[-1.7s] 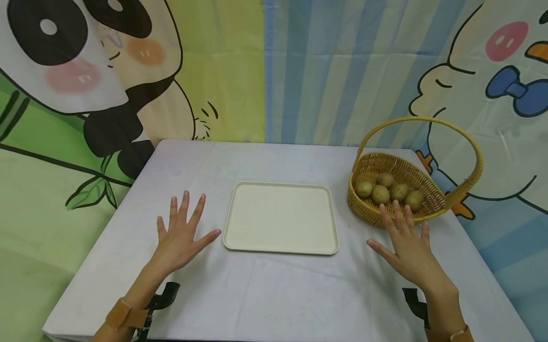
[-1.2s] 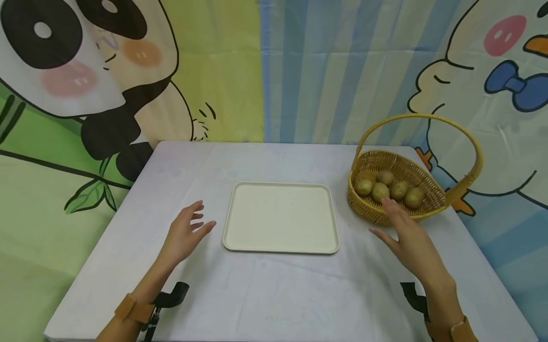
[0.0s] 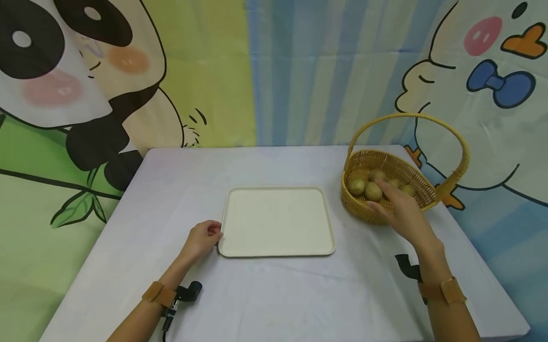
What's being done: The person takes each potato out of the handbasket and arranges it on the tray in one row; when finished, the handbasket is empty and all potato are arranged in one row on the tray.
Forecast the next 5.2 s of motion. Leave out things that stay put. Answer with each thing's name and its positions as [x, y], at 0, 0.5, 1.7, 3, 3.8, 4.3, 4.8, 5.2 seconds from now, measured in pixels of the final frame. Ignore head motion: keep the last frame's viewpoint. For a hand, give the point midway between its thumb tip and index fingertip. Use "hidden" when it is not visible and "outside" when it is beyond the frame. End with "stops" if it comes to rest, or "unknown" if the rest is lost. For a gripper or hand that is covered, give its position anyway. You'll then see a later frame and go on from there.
yellow-green potato: [356, 186] [356, 186] [356, 186] [306, 172] [244, 191] [237, 195] stops
right hand: [371, 194] [365, 181] [355, 183] [302, 171] [240, 190] [233, 194] stops

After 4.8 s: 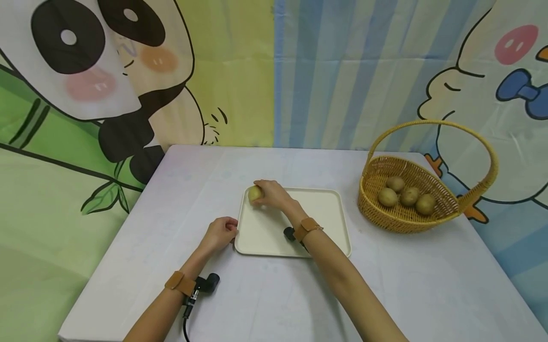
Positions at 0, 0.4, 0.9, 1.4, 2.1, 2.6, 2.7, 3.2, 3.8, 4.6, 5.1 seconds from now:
round tan potato: [388, 198] [388, 198] [388, 198] [388, 198] [388, 198] [388, 198] [388, 198] [388, 196] [389, 189] [325, 174] [283, 188]
right hand: [251, 194] [250, 193] [267, 175] [315, 171] [385, 180] [388, 185] [388, 187] [385, 191] [385, 185] [320, 172] [278, 187]

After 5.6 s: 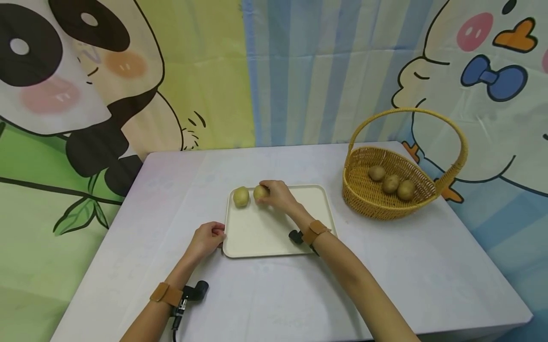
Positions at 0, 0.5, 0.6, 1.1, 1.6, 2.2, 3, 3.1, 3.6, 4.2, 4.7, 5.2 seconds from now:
mottled brown potato: [390, 184] [390, 184] [390, 184] [390, 184] [390, 184] [390, 184] [391, 184] [390, 184] [386, 166] [337, 162] [293, 181] [281, 192]
right hand: [256, 193] [255, 195] [255, 195] [258, 190] [297, 164] [379, 161] [388, 180] [388, 180] [383, 162] [336, 161] [290, 179] [277, 190]

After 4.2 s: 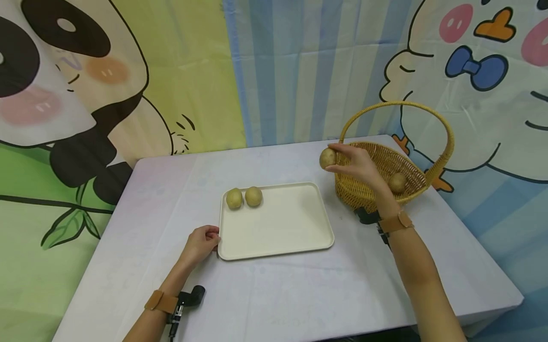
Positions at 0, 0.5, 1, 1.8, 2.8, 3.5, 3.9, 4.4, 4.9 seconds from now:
mottled brown potato: [328, 159] [285, 180] [274, 192] [275, 194] [280, 194] stops
right hand: [327, 158] [282, 178] [270, 190] [270, 193] [298, 169] [378, 153] [387, 164] [391, 173] [389, 182]

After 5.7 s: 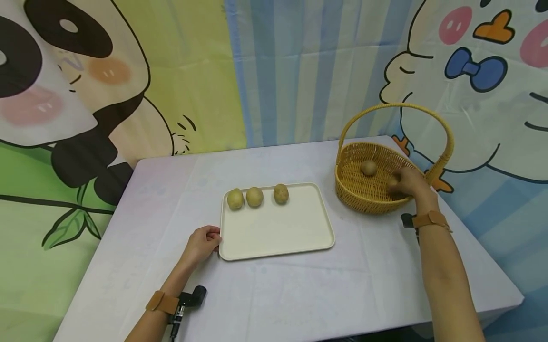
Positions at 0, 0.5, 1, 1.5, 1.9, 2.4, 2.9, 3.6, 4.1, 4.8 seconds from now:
oval yellowish potato: [395, 184] [372, 165] [333, 164] [302, 183] [300, 193] stops
right hand: [388, 180] [368, 163] [330, 165] [297, 183] [296, 191] [295, 192] [293, 193] [294, 192] [293, 192] [297, 184]

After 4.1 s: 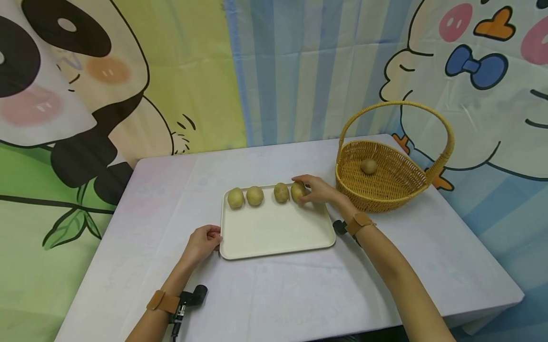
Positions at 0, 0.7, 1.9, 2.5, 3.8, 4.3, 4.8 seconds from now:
small brown potato: [368, 166] [368, 166] [368, 166] [368, 166] [369, 167] [369, 165] [366, 148]
right hand: [294, 190] [297, 183] [361, 156] [366, 144] [368, 161] [367, 161] [364, 146]

